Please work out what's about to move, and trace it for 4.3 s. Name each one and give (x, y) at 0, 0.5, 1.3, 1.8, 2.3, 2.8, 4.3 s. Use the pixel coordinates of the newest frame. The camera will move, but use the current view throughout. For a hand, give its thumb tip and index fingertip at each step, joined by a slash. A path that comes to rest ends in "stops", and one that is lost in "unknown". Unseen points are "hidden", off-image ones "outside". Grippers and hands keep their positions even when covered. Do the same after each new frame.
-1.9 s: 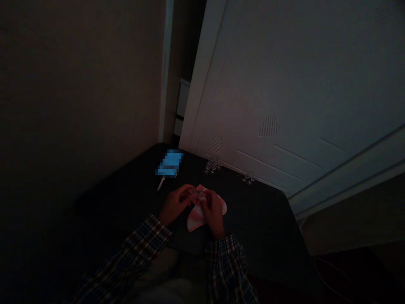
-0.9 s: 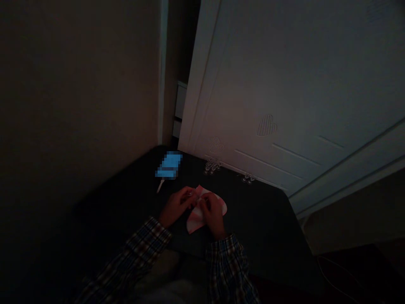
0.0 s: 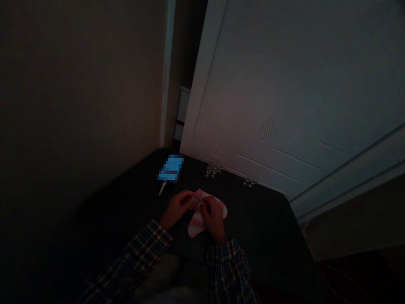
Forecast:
left hand: (197, 200)/(197, 197) (195, 199)/(196, 199) (197, 201)/(197, 200) (199, 206)/(200, 204) (200, 208)/(202, 205) (199, 208)/(201, 205) (199, 203)/(199, 200)
right hand: (204, 204)/(200, 203) (204, 204)/(200, 202) (208, 201)/(204, 201) (207, 201)/(204, 202) (207, 203)/(203, 202) (207, 202)/(204, 202) (213, 200)/(209, 199)

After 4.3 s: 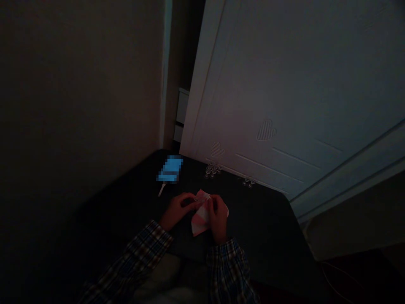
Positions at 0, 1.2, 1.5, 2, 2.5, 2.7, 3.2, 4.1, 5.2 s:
left hand: (199, 203)/(199, 201) (194, 199)/(195, 197) (193, 197)/(192, 194) (195, 198)/(192, 197) (197, 201)/(196, 199) (198, 202)/(196, 199) (199, 204)/(197, 202) (200, 207)/(202, 202) (199, 205)/(201, 198)
right hand: (212, 200)/(209, 199) (207, 202)/(203, 201) (209, 201)/(204, 199) (216, 199)/(213, 197) (208, 201)/(205, 196) (206, 203)/(202, 197) (200, 206)/(199, 205) (198, 209)/(204, 195) (199, 208)/(200, 201)

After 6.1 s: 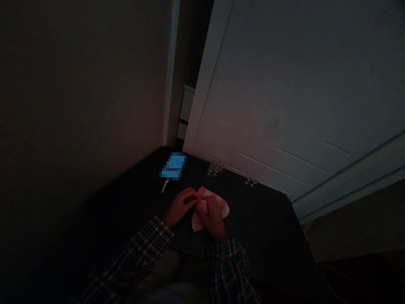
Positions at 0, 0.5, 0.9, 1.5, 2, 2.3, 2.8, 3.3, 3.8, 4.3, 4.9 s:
left hand: (200, 201)/(200, 201) (200, 200)/(201, 190) (198, 198)/(202, 191) (199, 197)/(201, 193) (198, 196)/(201, 194) (198, 196)/(201, 195) (200, 198)/(202, 193) (204, 205)/(205, 200) (201, 202)/(203, 198) (201, 201)/(203, 189) (199, 196)/(202, 190)
right hand: (198, 208)/(199, 202) (204, 203)/(207, 200) (203, 203)/(206, 202) (203, 203)/(206, 200) (202, 205)/(205, 201) (204, 205)/(205, 200) (204, 205)/(204, 201) (202, 206)/(202, 204) (201, 209)/(201, 202) (206, 204)/(205, 199) (205, 202)/(205, 200)

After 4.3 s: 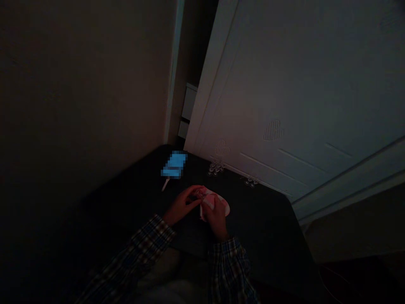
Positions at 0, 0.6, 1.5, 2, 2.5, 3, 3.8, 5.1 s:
left hand: (202, 200)/(204, 188) (199, 195)/(203, 189) (200, 197)/(203, 190) (204, 206)/(207, 198) (203, 203)/(206, 196) (202, 202)/(203, 194) (199, 197)/(201, 188) (197, 192)/(200, 191)

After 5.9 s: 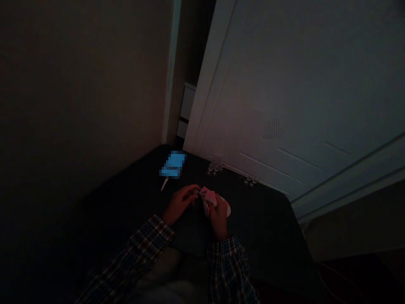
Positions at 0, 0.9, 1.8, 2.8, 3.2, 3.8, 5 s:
left hand: (198, 195)/(200, 189) (198, 196)/(200, 187) (197, 193)/(199, 185) (198, 193)/(201, 190) (196, 193)/(198, 198) (199, 196)/(199, 193) (197, 194)/(196, 191)

